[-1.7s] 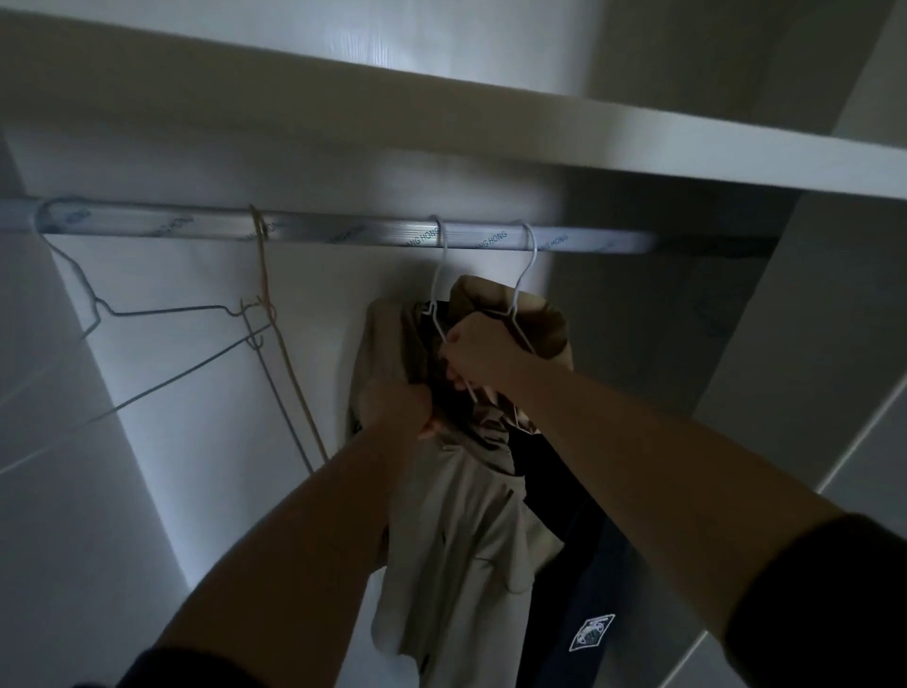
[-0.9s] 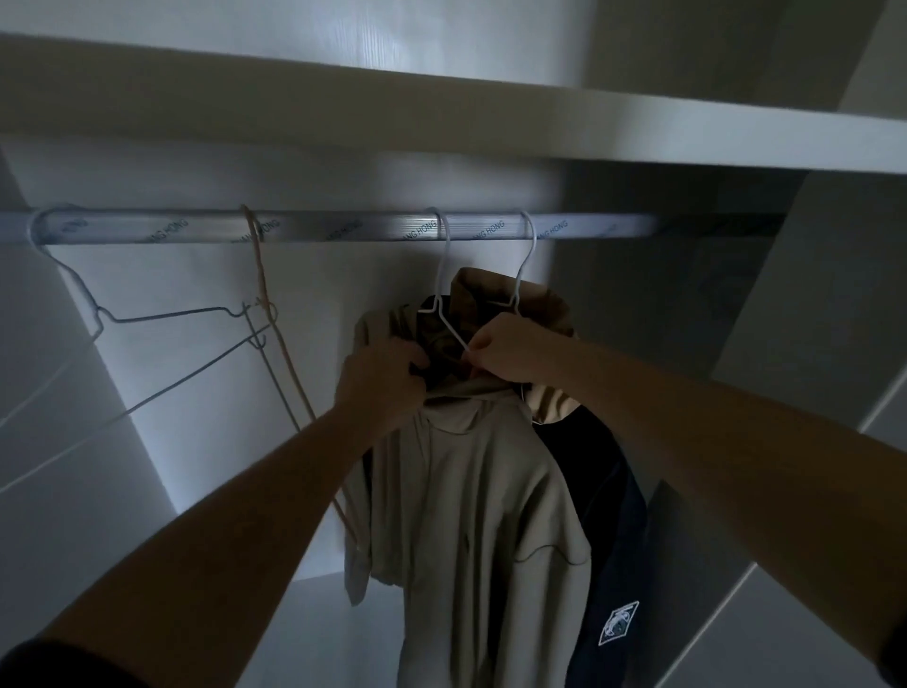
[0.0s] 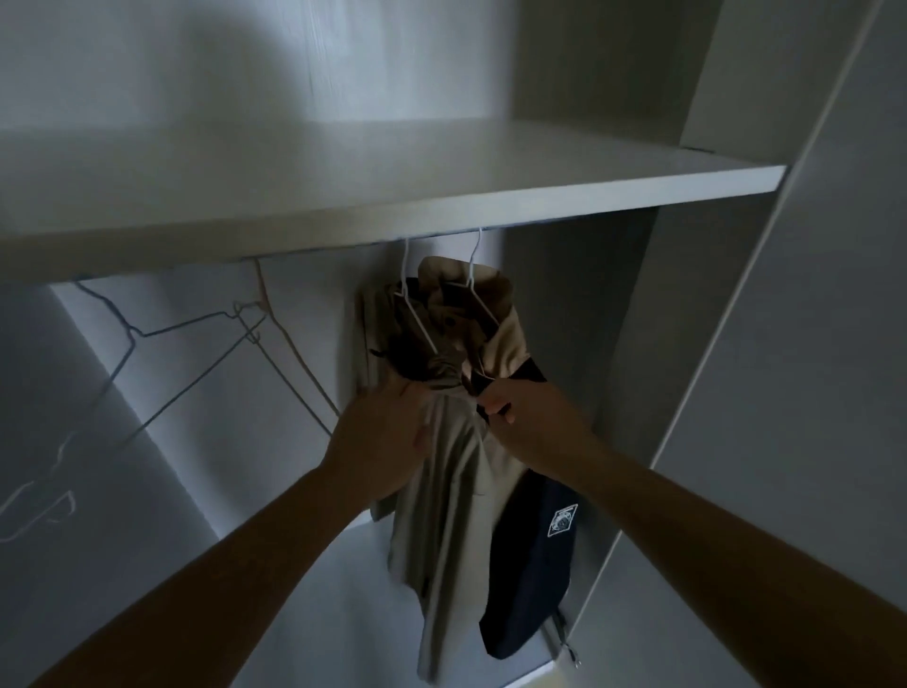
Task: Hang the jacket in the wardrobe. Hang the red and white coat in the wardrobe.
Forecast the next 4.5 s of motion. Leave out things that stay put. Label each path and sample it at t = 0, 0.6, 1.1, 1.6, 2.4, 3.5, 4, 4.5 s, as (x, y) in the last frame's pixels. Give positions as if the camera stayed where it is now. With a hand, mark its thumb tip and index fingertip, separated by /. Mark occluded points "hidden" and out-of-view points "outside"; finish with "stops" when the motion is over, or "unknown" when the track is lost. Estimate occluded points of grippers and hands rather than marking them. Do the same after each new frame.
beige hooded jacket: (439, 475) (411, 536) hidden hidden hidden hidden hidden hidden
left hand: (427, 417)/(428, 393) outside unknown
right hand: (492, 412)/(478, 402) outside unknown

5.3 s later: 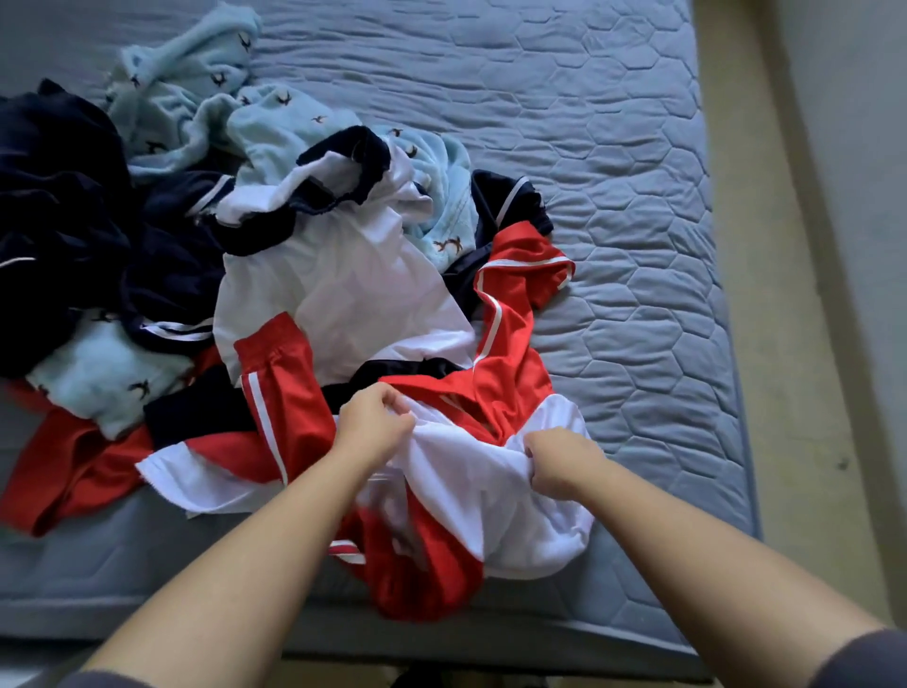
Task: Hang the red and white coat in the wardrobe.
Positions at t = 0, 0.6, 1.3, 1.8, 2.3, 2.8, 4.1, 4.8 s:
red and white jacket: (439, 468) (420, 447) hidden hidden hidden hidden hidden hidden
left hand: (406, 415)/(409, 412) (327, 293)/(380, 269) unknown
right hand: (534, 471)/(528, 457) (523, 365)/(537, 373) unknown

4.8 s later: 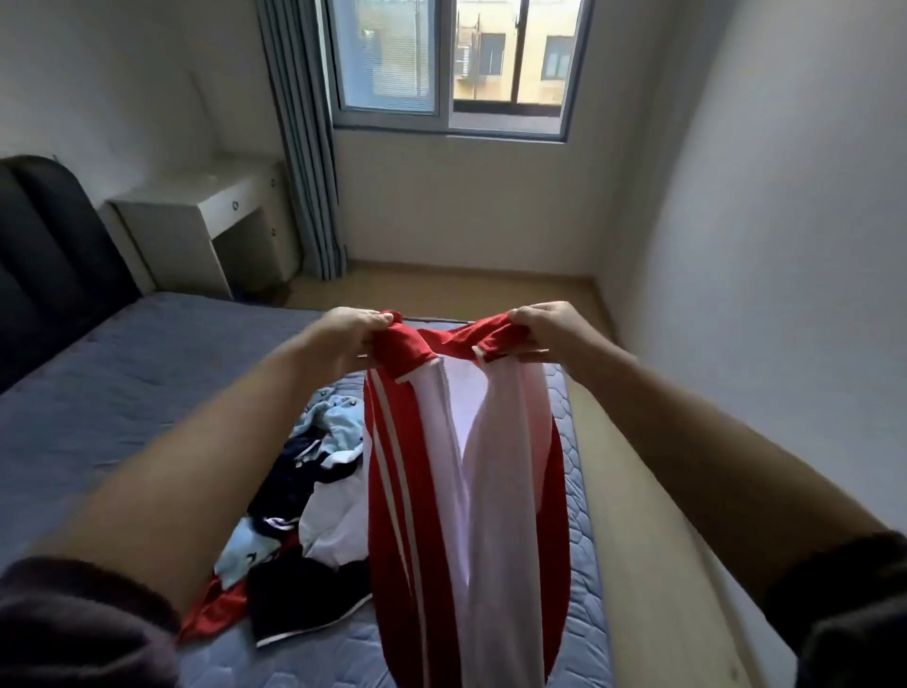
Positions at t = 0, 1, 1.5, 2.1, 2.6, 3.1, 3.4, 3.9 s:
red and white jacket: (468, 504) (447, 520) (451, 528) (454, 523) (450, 532) stops
left hand: (393, 320)/(405, 323) (441, 625)/(451, 622) (454, 607)/(456, 607) (457, 580)/(456, 587) (415, 605)/(419, 607) (402, 612)/(416, 616) (424, 614)/(425, 621) (453, 613)/(452, 620)
right hand: (508, 319)/(501, 324) (465, 606)/(466, 607) (491, 592)/(490, 588) (475, 593)/(478, 593) (460, 614)/(460, 610) (450, 596)/(444, 594) (448, 598)/(442, 599) (475, 593)/(473, 597)

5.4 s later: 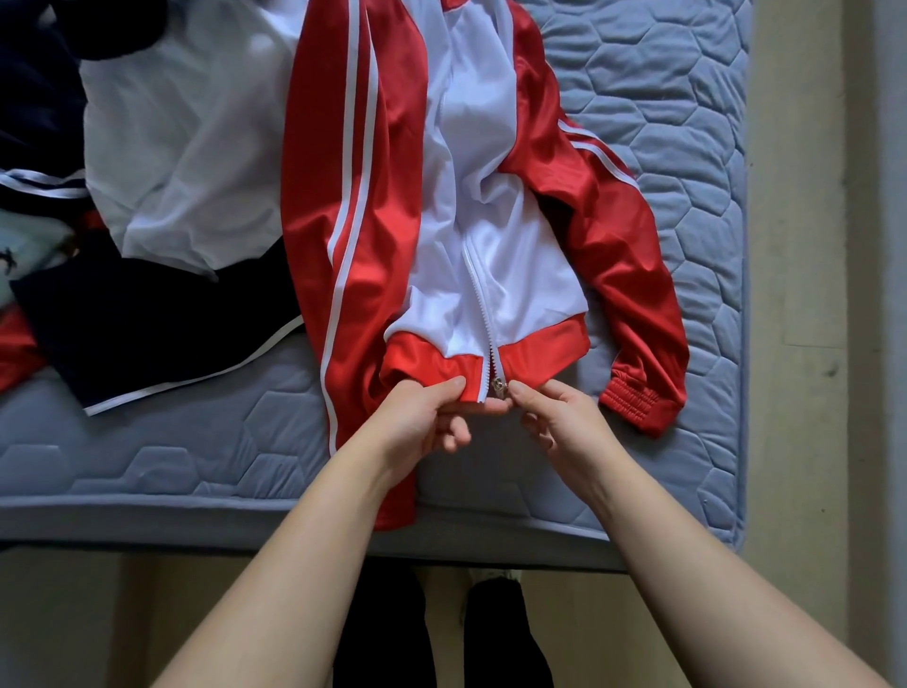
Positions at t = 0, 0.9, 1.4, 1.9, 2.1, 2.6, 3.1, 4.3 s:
left hand: (465, 377)/(491, 402) (472, 365)/(477, 369) (474, 377)/(476, 381) (482, 390)/(487, 399) (483, 387)/(481, 405) (477, 416)/(455, 440) (465, 403)/(460, 397) (489, 315)/(457, 308)
right hand: (506, 388)/(500, 388) (503, 381)/(499, 381) (506, 384)/(508, 394) (511, 377)/(517, 397) (508, 378)/(508, 397) (499, 404)/(488, 408) (474, 397)/(473, 403) (498, 266)/(490, 268)

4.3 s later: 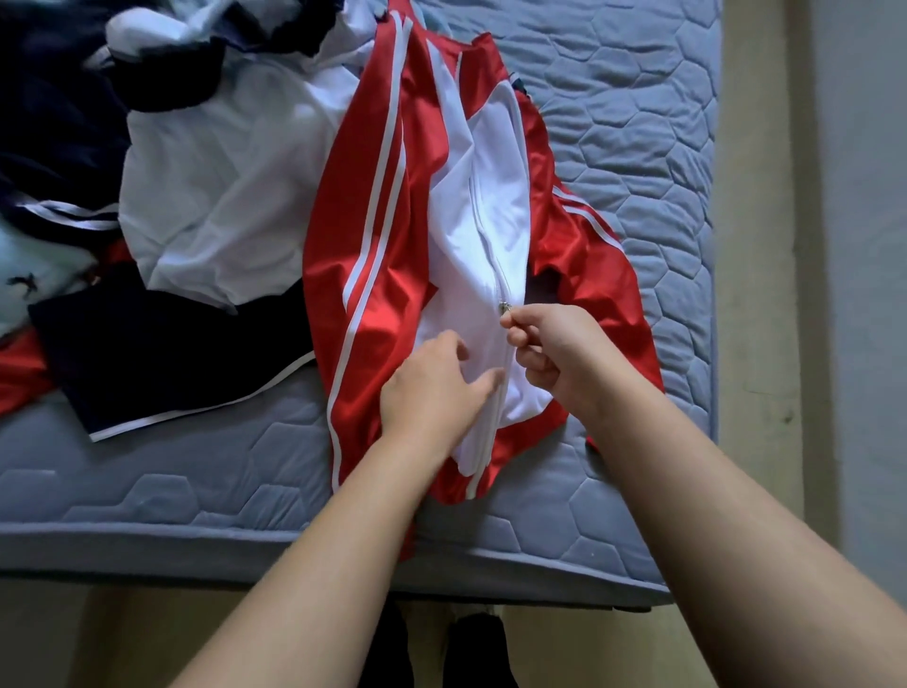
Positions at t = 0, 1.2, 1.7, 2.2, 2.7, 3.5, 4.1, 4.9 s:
red and white jacket: (468, 262) (463, 283) (472, 310) (488, 293) hidden hidden hidden hidden
left hand: (497, 364)/(467, 355) (490, 297)/(469, 310) (500, 149)/(468, 182) (520, 191)/(535, 187) unknown
right hand: (508, 321)/(503, 325) (532, 214)/(527, 211) (532, 260)/(526, 265) (560, 206)/(553, 222) unknown

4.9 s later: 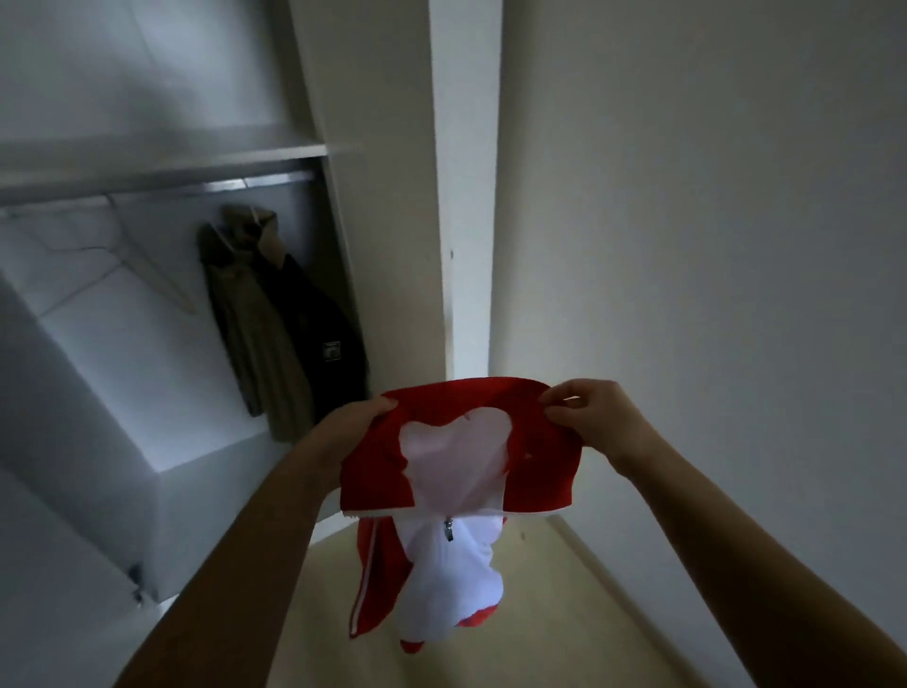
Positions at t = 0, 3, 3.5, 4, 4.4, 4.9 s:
red and white jacket: (446, 504) hidden hidden (60, 378) (71, 403) (137, 400)
beige wire hanger: (149, 270) (146, 254) (147, 243) (108, 265) (53, 294) (24, 199)
right hand: (548, 409)/(540, 404) (147, 236)/(148, 243) (156, 225)/(162, 234) (144, 261)/(143, 273) (146, 291)/(152, 305) (230, 248)/(222, 276)

